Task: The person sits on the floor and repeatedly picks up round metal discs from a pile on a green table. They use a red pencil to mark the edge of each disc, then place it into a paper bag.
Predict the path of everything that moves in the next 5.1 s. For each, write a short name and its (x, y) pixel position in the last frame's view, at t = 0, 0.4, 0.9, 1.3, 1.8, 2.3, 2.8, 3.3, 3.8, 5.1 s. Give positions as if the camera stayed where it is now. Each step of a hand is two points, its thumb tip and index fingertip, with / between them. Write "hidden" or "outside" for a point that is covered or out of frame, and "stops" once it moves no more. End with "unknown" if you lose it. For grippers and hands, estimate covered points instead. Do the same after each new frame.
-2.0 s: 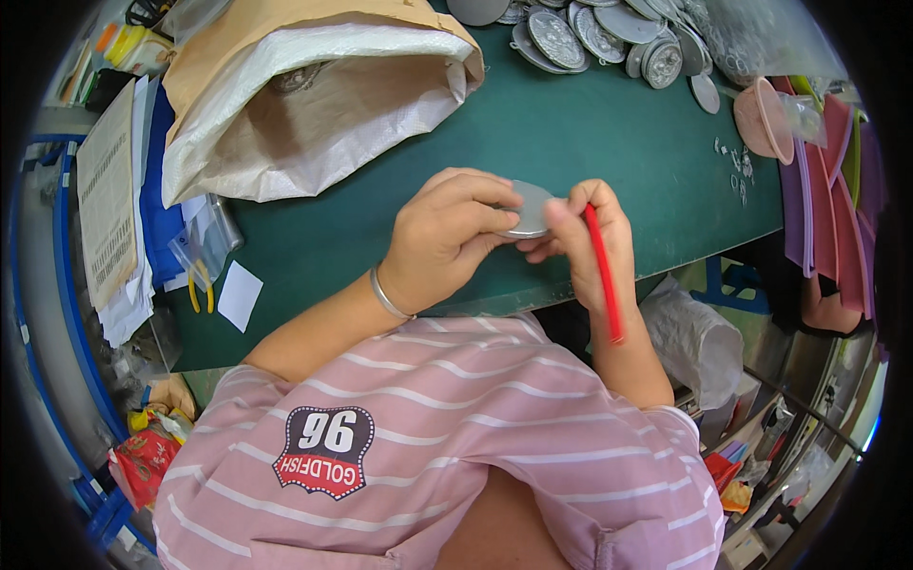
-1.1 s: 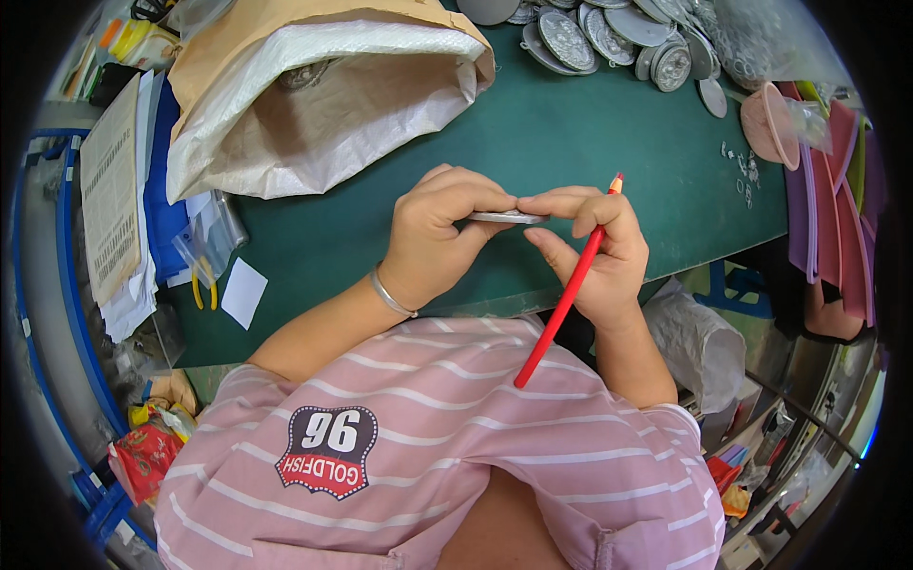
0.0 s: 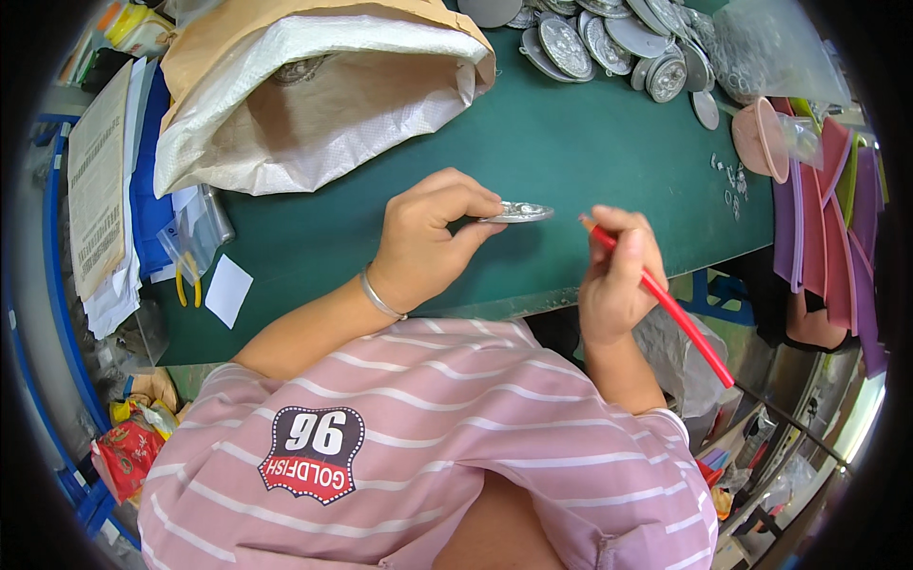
red pencil: (660, 296) (638, 285) (634, 290) (627, 271) (656, 292) (628, 299) (620, 303) (611, 304) (618, 306) (603, 259)
round embossed metal disc: (514, 212) (516, 214) (516, 216) (517, 216) (520, 230) (502, 219) (502, 221) (496, 221) (500, 221) (538, 205)
left hand: (493, 224)/(499, 208) (496, 225)/(498, 210) (497, 229)/(500, 214) (499, 230)/(499, 216) (499, 238)/(508, 215) (476, 221)/(495, 209) (485, 223)/(489, 215) (476, 222)/(481, 215) (486, 225)/(480, 218) (492, 215)/(506, 191)
right hand: (626, 231)/(606, 213) (567, 218)/(571, 236) (559, 224)/(563, 242) (541, 225)/(548, 246) (600, 233)/(598, 256) (566, 240)/(577, 247) (545, 242)/(561, 254) (538, 250)/(553, 267) (550, 247)/(569, 257) (557, 218)/(574, 202)

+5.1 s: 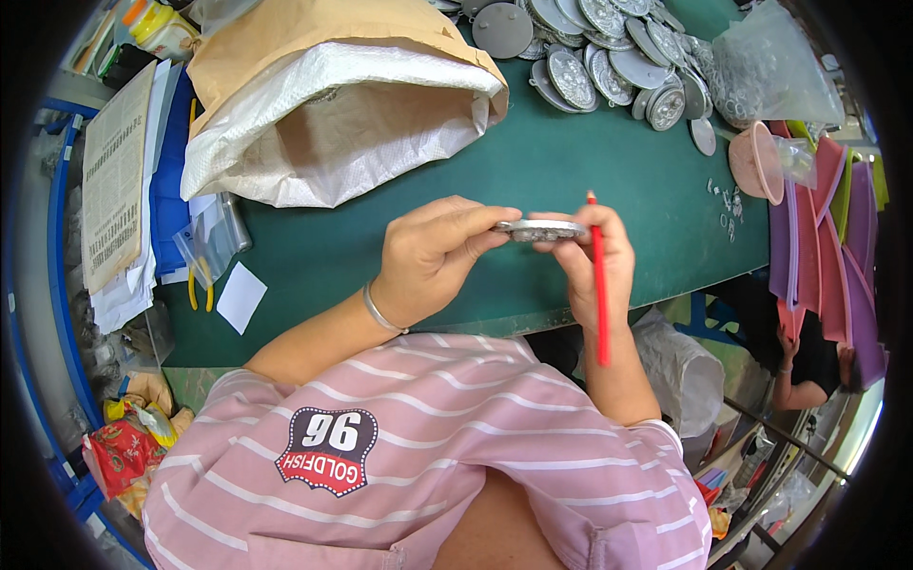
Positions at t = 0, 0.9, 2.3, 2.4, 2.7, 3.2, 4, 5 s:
red pencil: (601, 279) (585, 255) (626, 279) (630, 285) (626, 294) (628, 296) (614, 299) (571, 288)
round embossed metal disc: (542, 229) (456, 200) hidden hidden hidden hidden hidden hidden
round embossed metal disc: (571, 78) (571, 78) (526, 224) (524, 225) (521, 222) (522, 226) (519, 216) (520, 232)
left hand: (499, 237)/(513, 216) (432, 162)/(481, 169) (507, 236)/(517, 216) (506, 236)/(517, 217) (501, 235)/(507, 217) (500, 236)/(508, 221) (499, 232)/(502, 215) (508, 234)/(511, 223)
right hand: (559, 241)/(575, 227) (545, 203)/(568, 201) (617, 216)/(593, 199) (618, 217)/(594, 201) (576, 239)/(589, 239) (564, 235)/(576, 249) (552, 245)/(560, 257) (542, 243)/(582, 254)

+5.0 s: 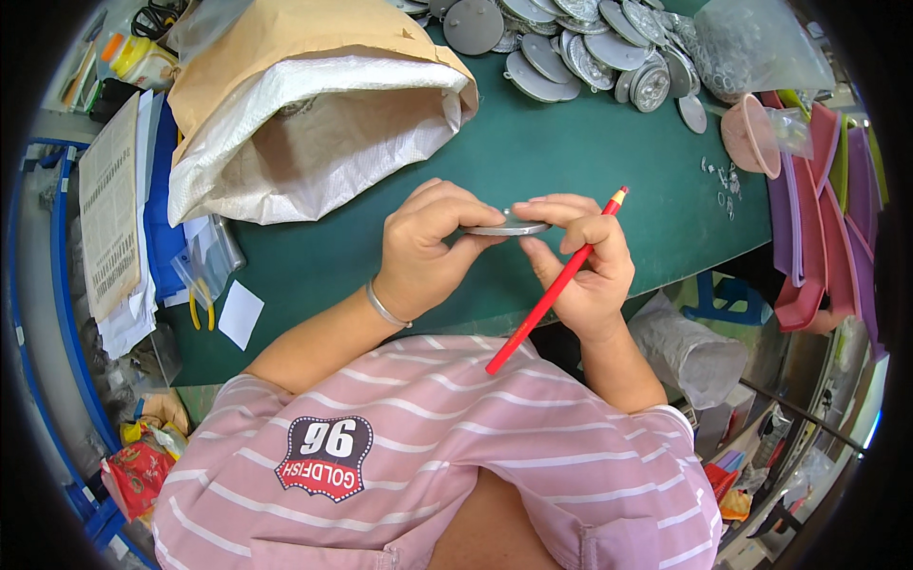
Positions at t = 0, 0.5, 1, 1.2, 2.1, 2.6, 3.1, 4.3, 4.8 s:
red pencil: (559, 282) (553, 277) (693, 375) (608, 424) (569, 424) (634, 401) (554, 302) (630, 321) (558, 312)
round embossed metal disc: (506, 228) (504, 223) (493, 215) (484, 201) (462, 178) (521, 234) (516, 256) (513, 255) (508, 259)
left hand: (493, 232)/(493, 220) (488, 232)/(492, 226) (472, 233)/(464, 225) (463, 216)/(456, 210) (445, 193)/(437, 187) (498, 241)/(506, 231) (481, 256)/(492, 248) (484, 264)/(491, 254) (494, 269)/(494, 258)
right hand: (527, 238)/(568, 246) (514, 247)/(559, 246) (693, 324)/(697, 337) (620, 402)/(627, 411) (579, 410)/(585, 416) (644, 373)/(652, 380) (532, 276)/(564, 266) (555, 266)/(554, 276) (524, 272)/(534, 264)

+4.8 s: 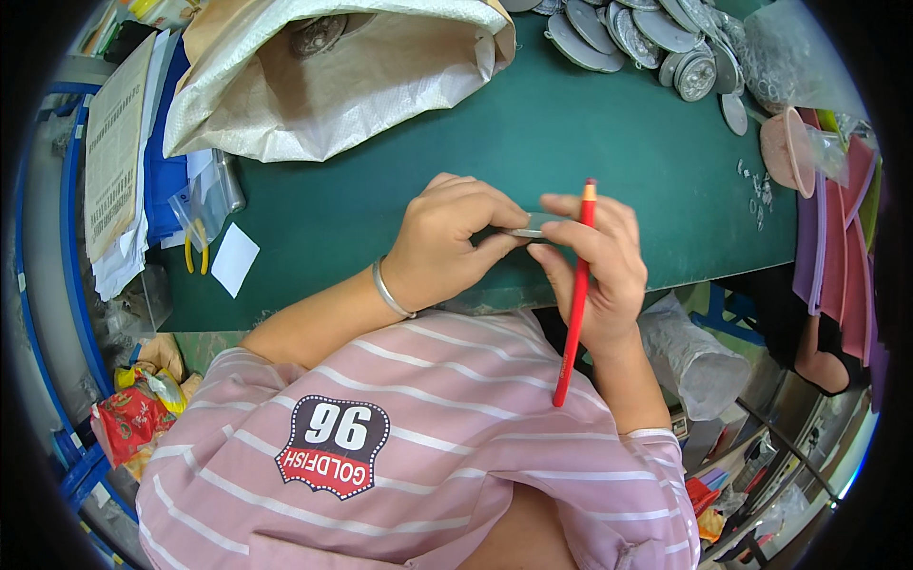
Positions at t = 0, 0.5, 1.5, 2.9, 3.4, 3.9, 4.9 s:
red pencil: (579, 292) (624, 290) (618, 266) (615, 276) (571, 281) (576, 264) (588, 52)
round embossed metal disc: (531, 227) (552, 223) (514, 193) (502, 201) (492, 195) (497, 200) hidden
left hand: (513, 236)/(515, 224) (506, 224)/(507, 211) (470, 154)/(522, 145) (493, 197)/(502, 154) (413, 121)/(512, 132) (422, 121)/(518, 134) (376, 48)/(383, 39)
right hand: (547, 242)/(560, 235) (581, 234)/(610, 230) (561, 210)/(596, 189) (555, 218)/(575, 202) (547, 233)/(583, 245) (544, 205)/(573, 217) (604, 37)/(609, 24)

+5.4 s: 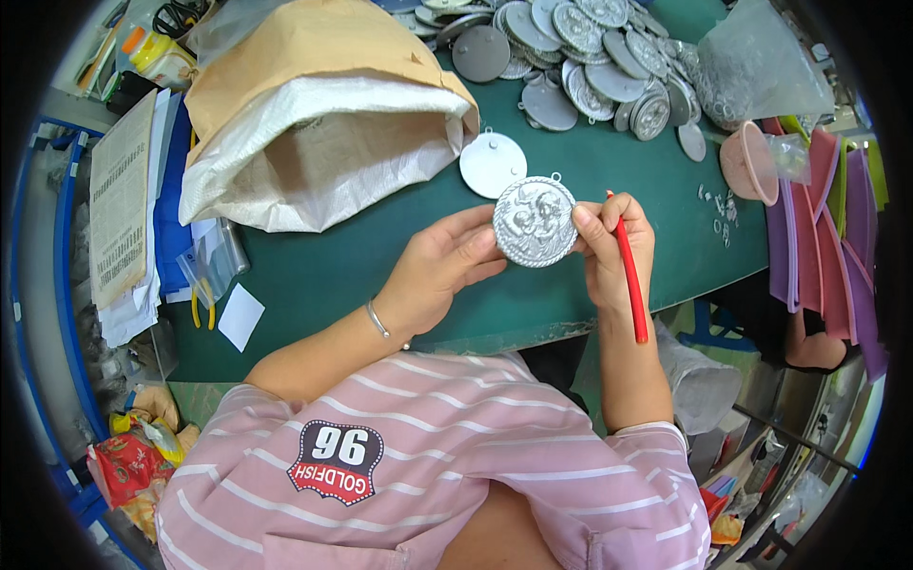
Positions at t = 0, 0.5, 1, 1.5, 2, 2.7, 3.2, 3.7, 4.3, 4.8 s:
red pencil: (629, 268) (579, 300) (557, 301) (633, 300) (623, 297) (620, 283) (625, 277) (620, 277) (607, 284) (614, 300)
round embossed metal disc: (536, 221) (509, 248) (501, 255) (496, 261) (489, 251) stops
left hand: (493, 232)/(501, 214) (492, 263)/(498, 224) (491, 265)/(499, 247) (488, 263)/(491, 257) (486, 254)/(479, 246) (489, 260)/(485, 253) (487, 260)/(483, 253) (491, 259)/(486, 253) stops
right hand: (580, 207)/(606, 222) (551, 244)/(579, 252) (541, 250)/(559, 249) (585, 256)/(593, 265) (562, 250)/(573, 258) (556, 237)/(568, 247) (557, 236)/(570, 248) (551, 236)/(563, 250) (531, 242)/(548, 255) (541, 255)/(555, 265)

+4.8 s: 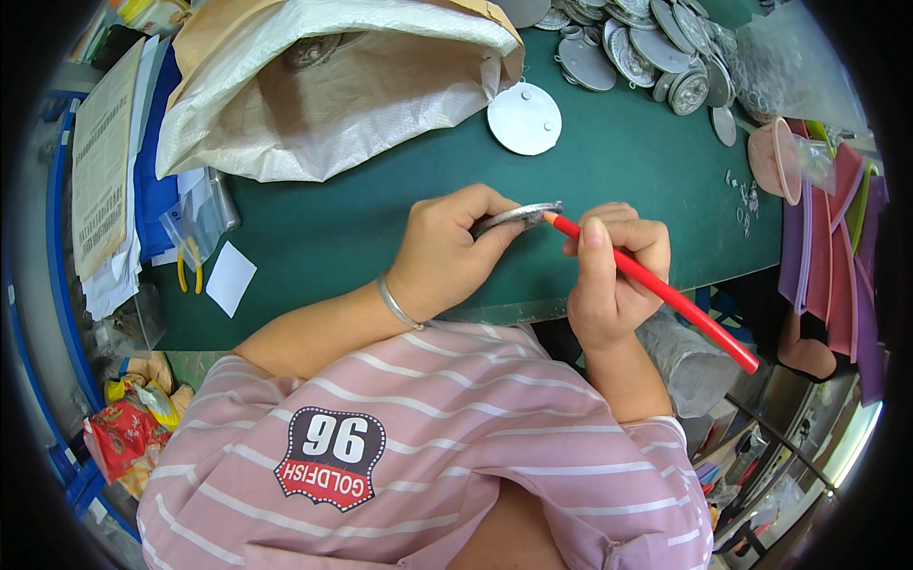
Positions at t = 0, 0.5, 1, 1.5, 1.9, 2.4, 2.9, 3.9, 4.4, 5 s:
red pencil: (656, 285) (647, 295) (636, 292) (583, 251) (615, 267) (586, 245) (625, 249) (638, 241) (624, 256) (602, 266)
round embossed metal disc: (518, 217) (519, 223) (518, 215) (542, 209) (540, 221) (527, 212) (536, 214) (543, 187) (549, 188) (487, 192)
left hand: (517, 224)/(517, 216) (505, 230)/(517, 218) (512, 220)/(514, 208) (507, 217)/(509, 202) (515, 212)/(508, 187) (525, 225)/(522, 185) (509, 221)/(512, 203) (502, 179)/(510, 152) (493, 175)/(511, 159) (424, 127)/(523, 136)
right hand: (580, 225)/(596, 238) (570, 231)/(583, 241) (562, 232)/(575, 233) (568, 218)/(601, 216) (601, 207)/(618, 201) (564, 206)/(601, 200) (581, 192)/(589, 198) (588, 185)/(598, 193) (589, 192)/(607, 202) (590, 200)/(614, 219)

